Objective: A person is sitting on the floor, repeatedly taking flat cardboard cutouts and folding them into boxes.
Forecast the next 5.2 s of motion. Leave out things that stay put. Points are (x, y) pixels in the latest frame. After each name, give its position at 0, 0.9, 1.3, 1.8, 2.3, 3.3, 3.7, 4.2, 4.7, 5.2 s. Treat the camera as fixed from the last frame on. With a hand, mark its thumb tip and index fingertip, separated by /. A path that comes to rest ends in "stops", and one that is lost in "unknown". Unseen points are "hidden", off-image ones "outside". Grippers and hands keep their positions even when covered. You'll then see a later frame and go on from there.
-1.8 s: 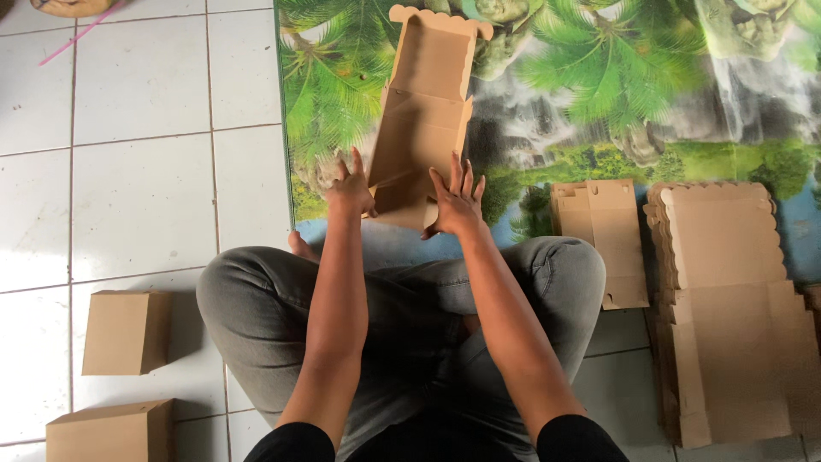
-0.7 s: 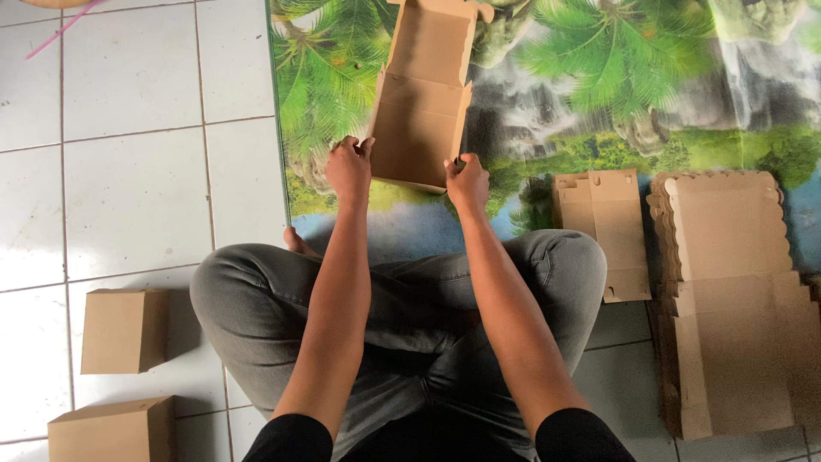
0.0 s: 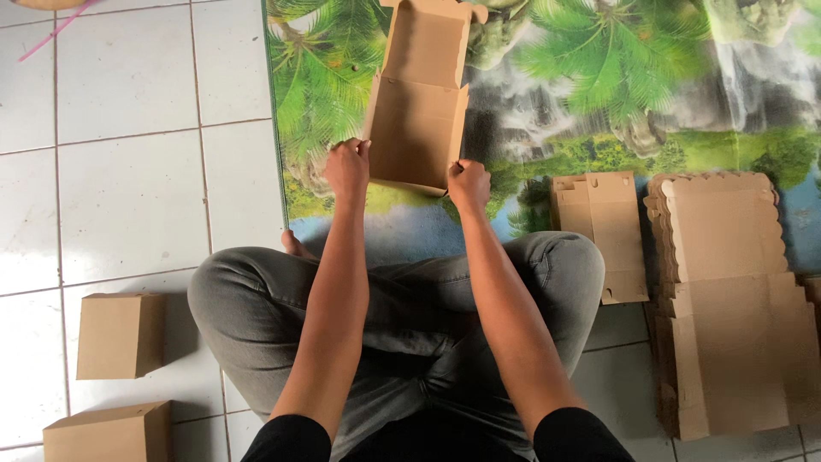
brown cardboard box with scalloped lid: (421, 99) (375, 121) stops
left hand: (368, 144)/(363, 150) (429, 196)/(424, 185) (421, 198)/(421, 184) (423, 200)/(422, 186) (418, 188)/(406, 179) (420, 189)/(409, 179) (417, 196)/(413, 180) (417, 199)/(412, 185) (407, 198)/(413, 190) (413, 191)/(412, 184)
right hand: (452, 165)/(458, 165) (422, 181)/(424, 184) (423, 181)/(425, 185) (424, 179)/(432, 180) (445, 184)/(450, 183) (424, 189)/(425, 184) (416, 189)/(427, 181) (422, 187)/(423, 184) (425, 189)/(425, 187) (427, 194)/(424, 189)

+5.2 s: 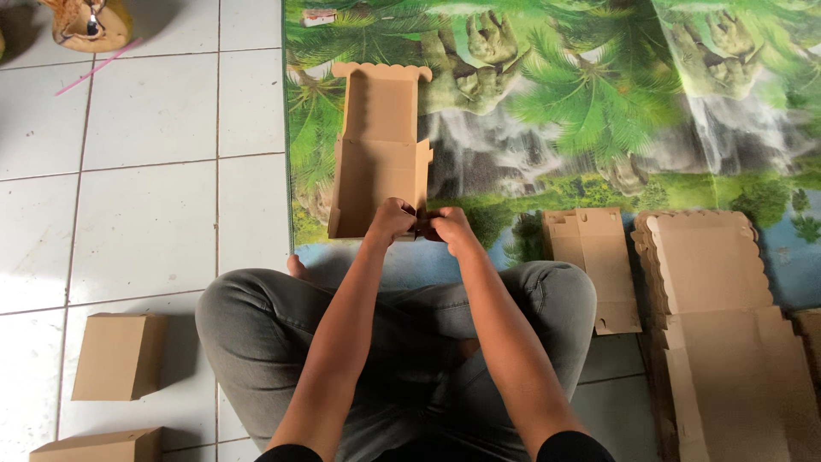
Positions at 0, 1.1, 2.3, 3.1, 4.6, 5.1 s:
brown cardboard box with scalloped lid: (380, 153) (382, 150) (385, 149) (407, 142) stops
left hand: (414, 221)/(413, 215) (417, 227)/(420, 215) (412, 205)/(414, 199) (392, 219)/(381, 210) (388, 220)/(383, 210) (391, 215)/(388, 208)
right hand: (428, 224)/(425, 220) (427, 227)/(424, 216) (426, 220)/(437, 215) (396, 227)/(404, 207) (413, 224)/(404, 208) (409, 220)/(404, 215)

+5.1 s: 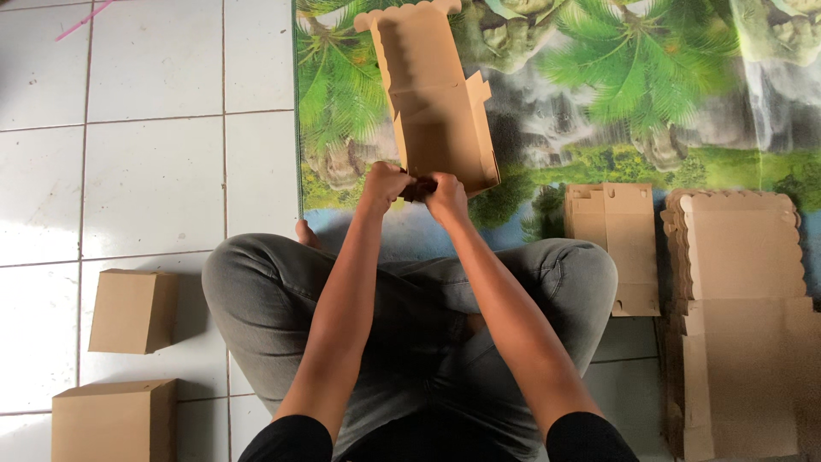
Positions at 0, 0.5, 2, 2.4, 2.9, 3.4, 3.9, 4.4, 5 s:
brown cardboard box with scalloped lid: (431, 100) (427, 103) (430, 108) (426, 128) (425, 131) (423, 143) (416, 157) (399, 167) (402, 169)
left hand: (403, 182)/(400, 174) (418, 185)/(409, 182) (391, 180)/(387, 178) (405, 158)/(376, 144) (379, 156)/(387, 136) (386, 166)/(376, 133) (366, 153)/(370, 140) (445, 167)/(439, 175) (448, 171)/(444, 172)
right hand: (423, 190)/(417, 184) (421, 192)/(421, 191) (482, 183)/(491, 164) (459, 167)/(486, 151) (463, 180)/(462, 140) (463, 186)/(460, 149) (459, 185)/(456, 154) (449, 179)/(441, 159) (453, 175)/(449, 170)

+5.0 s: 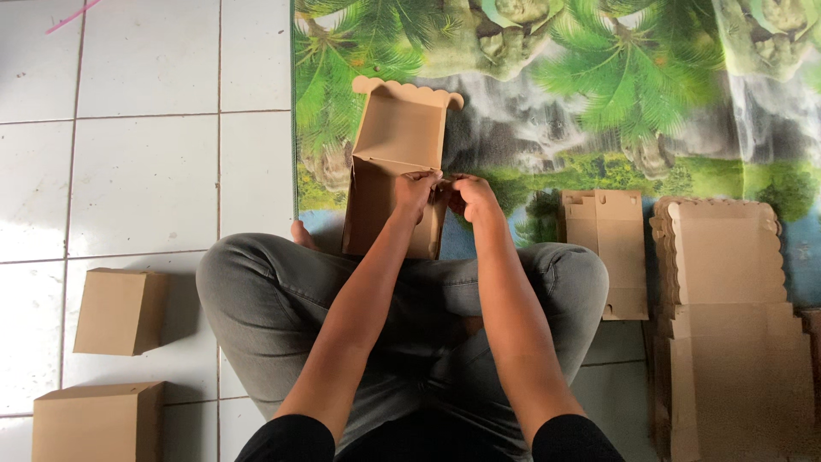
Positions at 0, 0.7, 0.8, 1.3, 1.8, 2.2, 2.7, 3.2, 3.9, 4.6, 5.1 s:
brown cardboard box with scalloped lid: (399, 173) (401, 173) (402, 172) (403, 173) (406, 172) (404, 171) (435, 162) (443, 165) stops
left hand: (445, 176)/(441, 177) (439, 184)/(440, 178) (439, 184)/(442, 178) (443, 185)/(444, 184) (445, 187)/(449, 183) (444, 189)/(448, 187) (435, 155)/(437, 148) (414, 178)/(403, 176) (394, 178)/(392, 173) (395, 179)/(400, 172) (407, 180)/(401, 175)
right hand: (450, 180)/(446, 175) (447, 183)/(450, 176) (449, 183)/(452, 176) (455, 183)/(454, 180) (450, 183)/(453, 178) (446, 180)/(451, 178) (476, 158)/(483, 160) (403, 171)/(416, 169) (414, 178)/(411, 175) (414, 180)/(404, 174) (422, 184)/(433, 181)

